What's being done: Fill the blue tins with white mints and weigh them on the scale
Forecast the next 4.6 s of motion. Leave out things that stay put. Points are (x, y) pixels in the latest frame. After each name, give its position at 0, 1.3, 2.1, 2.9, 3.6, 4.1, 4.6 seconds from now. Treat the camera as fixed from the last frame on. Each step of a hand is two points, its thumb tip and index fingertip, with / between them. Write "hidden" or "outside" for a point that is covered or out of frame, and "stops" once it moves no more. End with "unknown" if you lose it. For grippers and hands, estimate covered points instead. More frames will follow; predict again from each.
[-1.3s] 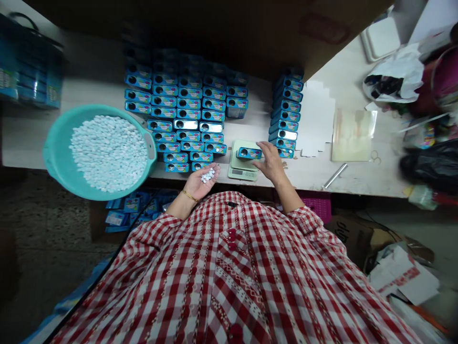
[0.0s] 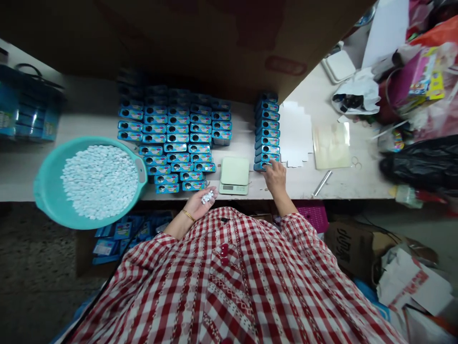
blue tin: (268, 165) (236, 171) (235, 171) (231, 173) (230, 170) (232, 172) (237, 177)
handful of white mints: (208, 197) (202, 211) (205, 206) (209, 193) (217, 178) (220, 181) (221, 178)
left hand: (211, 190)/(214, 186) (205, 200)/(208, 199) (208, 197)/(212, 198) (210, 185)/(216, 182) (217, 167)/(222, 167) (224, 169)/(228, 169) (222, 169)/(224, 169)
right hand: (263, 170)/(262, 165) (209, 210)/(205, 208) (245, 169)/(241, 166) (237, 174)/(230, 172) (227, 183)/(215, 179) (227, 185)/(218, 181) (243, 180)/(240, 170)

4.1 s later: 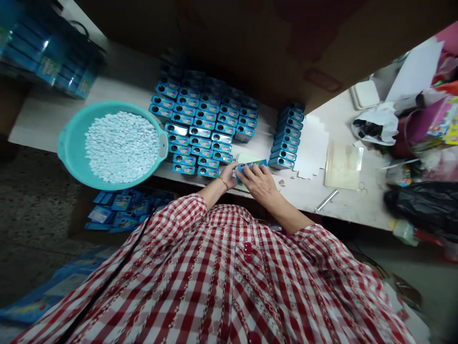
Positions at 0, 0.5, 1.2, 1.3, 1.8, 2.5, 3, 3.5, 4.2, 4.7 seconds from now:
blue tin: (252, 166) (254, 172) (254, 168) (254, 168) (254, 168) (254, 168) (254, 168) (254, 168) (252, 168) (248, 144)
handful of white mints: (235, 173) (236, 171) (218, 195) (215, 196) (210, 198) (219, 192) (216, 192) (218, 193) (223, 191) (216, 185)
left hand: (240, 163)/(245, 163) (238, 163)/(241, 163) (221, 187)/(225, 186) (219, 189)/(222, 188) (216, 189)/(218, 189) (221, 184)/(227, 183) (219, 184)/(224, 182) (221, 185)/(227, 183) (225, 182)/(232, 182) (218, 176)/(222, 177)
right hand: (245, 177)/(236, 171) (260, 176)/(258, 167) (229, 195)/(224, 188) (221, 198)/(216, 193) (217, 202)/(215, 201) (251, 170)/(246, 166) (275, 169)/(272, 167) (256, 178)/(251, 176) (250, 173)/(248, 171) (250, 152)/(250, 142)

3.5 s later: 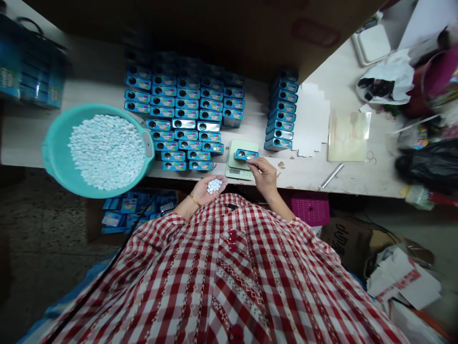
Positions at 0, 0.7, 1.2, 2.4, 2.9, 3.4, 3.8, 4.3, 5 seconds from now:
blue tin: (246, 155) (245, 155) (238, 129) (232, 125) stops
blue tin: (281, 143) (281, 143) (281, 143) (280, 144) (264, 161) (264, 161) (264, 161) (264, 161) (246, 159)
handful of white mints: (214, 185) (218, 183) (210, 178) (226, 180) (231, 181) (214, 193) (221, 191) (159, 157) (232, 161)
left hand: (216, 177)/(222, 174) (220, 174)/(226, 173) (211, 168)/(215, 169) (228, 171)/(232, 171) (232, 173)/(238, 170) (219, 183)/(224, 182) (224, 182)/(228, 181) (150, 151)/(154, 142) (228, 149)/(238, 147)
right hand: (249, 165)/(244, 164) (243, 161)/(241, 159) (241, 138)/(240, 126) (280, 149)/(278, 149) (243, 177)/(240, 170) (221, 194)/(218, 192) (225, 194)/(222, 192) (274, 164)/(279, 153) (252, 165)/(243, 155)

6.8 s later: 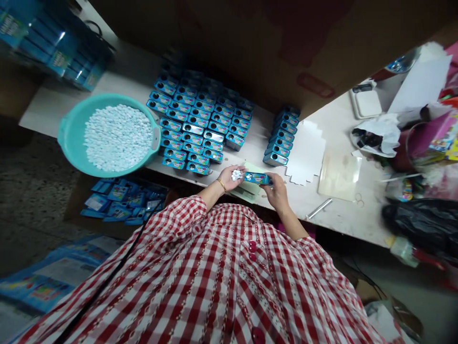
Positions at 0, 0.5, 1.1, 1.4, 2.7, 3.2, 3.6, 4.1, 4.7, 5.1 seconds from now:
handful of white mints: (236, 174) (220, 179) (211, 200) (208, 203) (220, 185) (216, 183) (227, 188) (230, 185) (214, 181) (215, 184)
left hand: (238, 167)/(244, 166) (221, 171)/(228, 168) (217, 191)/(224, 188) (215, 194)/(223, 190) (221, 177)/(228, 174) (217, 177)/(224, 173) (230, 181)/(236, 179) (234, 178)/(242, 176) (215, 173)/(221, 169) (218, 178)/(224, 172)
right hand: (261, 183)/(262, 175) (258, 186)/(265, 174) (216, 201)/(213, 200) (214, 203)/(211, 203) (273, 177)/(268, 174) (257, 187)/(263, 173) (231, 189)/(228, 185) (250, 180)/(247, 179) (276, 178)/(273, 177) (258, 184)/(261, 173)

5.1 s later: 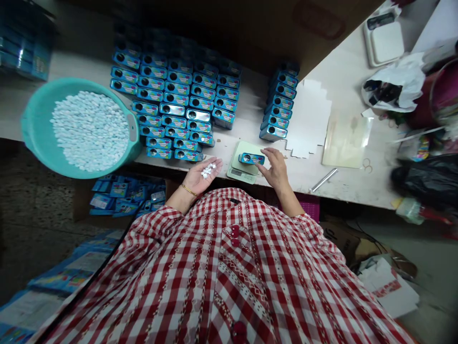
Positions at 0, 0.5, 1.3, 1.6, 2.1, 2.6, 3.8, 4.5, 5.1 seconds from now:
blue tin: (252, 159) (252, 159) (252, 159) (252, 159) (241, 146) (223, 127) stops
blue tin: (275, 132) (275, 132) (275, 132) (275, 132) (275, 132) (272, 132) (253, 154) stops
handful of white mints: (208, 170) (225, 177) (209, 165) (204, 166) (195, 168) (201, 168) (210, 170) (223, 170) (229, 170)
left hand: (210, 163)/(216, 156) (232, 170)/(238, 162) (211, 155)/(216, 150) (205, 156)/(211, 151) (195, 159)/(200, 152) (201, 160)/(206, 154) (208, 159)/(217, 155) (222, 158)/(232, 155) (233, 158)/(236, 158)
right hand: (254, 164)/(257, 152) (234, 171)/(233, 172) (264, 161)/(266, 151) (253, 167)/(258, 150) (244, 152)/(243, 141) (264, 135)/(263, 132) (276, 154)/(272, 151) (228, 169)/(223, 164) (235, 167)/(231, 168)

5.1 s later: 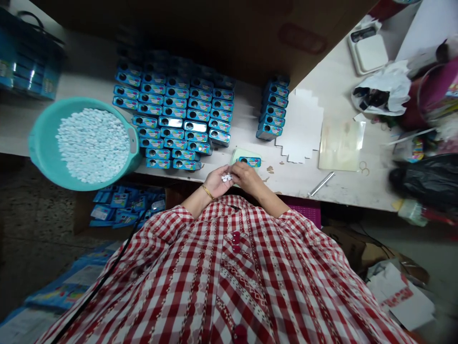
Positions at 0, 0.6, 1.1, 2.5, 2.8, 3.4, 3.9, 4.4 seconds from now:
handful of white mints: (226, 178) (225, 176) (229, 170) (232, 164) (215, 171) (201, 176) (210, 174) (217, 182)
left hand: (229, 166)/(233, 165) (226, 164)/(235, 161) (229, 161)/(237, 158) (233, 164)/(236, 159) (220, 164)/(221, 158) (203, 170)/(204, 163) (212, 168)/(215, 160) (219, 176)/(225, 173)
right hand: (232, 175)/(228, 176) (232, 176)/(227, 171) (236, 169)/(232, 168) (252, 156)/(247, 156) (260, 147)/(255, 144) (252, 137)/(246, 138) (252, 163)/(245, 163) (232, 182)/(228, 180)

